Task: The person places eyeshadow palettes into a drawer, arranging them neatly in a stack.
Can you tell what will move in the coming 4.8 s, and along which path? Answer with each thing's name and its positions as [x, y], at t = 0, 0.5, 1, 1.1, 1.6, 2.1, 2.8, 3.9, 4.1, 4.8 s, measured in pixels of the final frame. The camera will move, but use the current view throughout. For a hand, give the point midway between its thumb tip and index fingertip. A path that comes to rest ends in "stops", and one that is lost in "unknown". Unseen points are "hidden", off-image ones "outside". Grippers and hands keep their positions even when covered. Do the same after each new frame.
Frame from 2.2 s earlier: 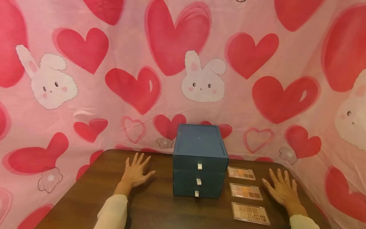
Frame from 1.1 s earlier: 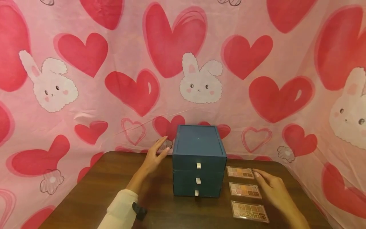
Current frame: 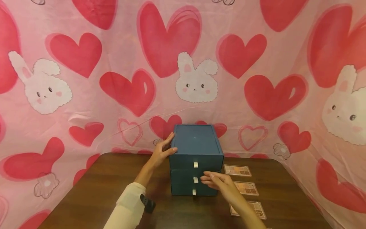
blue drawer with white pull tab: [196, 162] [196, 162] [196, 162] [196, 162] [196, 164] [197, 167] [198, 173] [198, 186] [198, 189] [199, 193]
right hand: [207, 175] [198, 168] [192, 166] [191, 166] [192, 170] [192, 174] [192, 184] [193, 206] [192, 208] [194, 213]

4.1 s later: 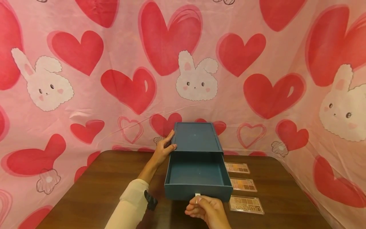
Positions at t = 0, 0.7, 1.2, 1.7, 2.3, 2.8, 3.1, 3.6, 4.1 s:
right hand: [193, 203] [194, 208] [193, 209] [194, 217] [231, 189] [242, 167] [245, 165] [246, 166] [244, 168]

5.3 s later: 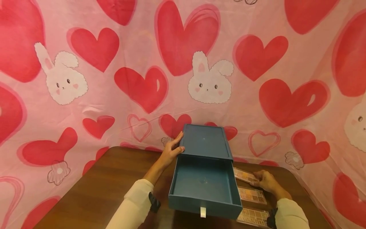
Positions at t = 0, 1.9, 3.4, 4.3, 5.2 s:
peach and brown eyeshadow palette: [246, 176] [252, 151] [222, 165] [201, 175] [196, 179]
right hand: [254, 180] [265, 155] [232, 169] [209, 178] [203, 182]

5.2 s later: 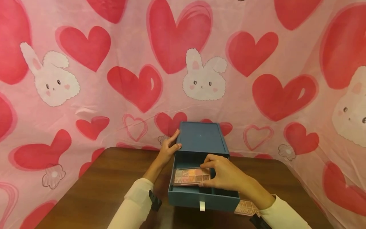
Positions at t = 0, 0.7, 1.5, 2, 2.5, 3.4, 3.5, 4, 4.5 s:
right hand: [199, 180] [204, 172] [231, 163] [246, 158] [253, 173] [252, 191] stops

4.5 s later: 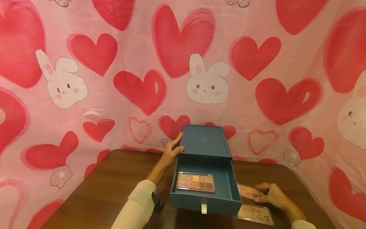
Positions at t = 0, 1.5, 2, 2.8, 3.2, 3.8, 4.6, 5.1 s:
pink and orange eyeshadow palette: [250, 193] [252, 173] [252, 168] [248, 164] [237, 166] [216, 169] [198, 177] [197, 178]
right hand: [257, 196] [262, 177] [264, 171] [258, 167] [245, 169] [223, 172] [203, 180] [203, 178]

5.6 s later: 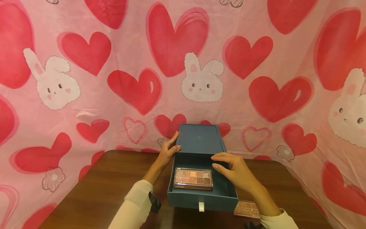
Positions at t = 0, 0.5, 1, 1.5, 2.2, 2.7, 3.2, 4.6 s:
beige and brown eyeshadow palette: [249, 209] [249, 209] [249, 209] [249, 209] [250, 210] [250, 209] [251, 209] [258, 188]
right hand: [213, 164] [236, 165] [256, 178] [261, 197] [258, 213] [258, 214] [259, 213] [271, 194]

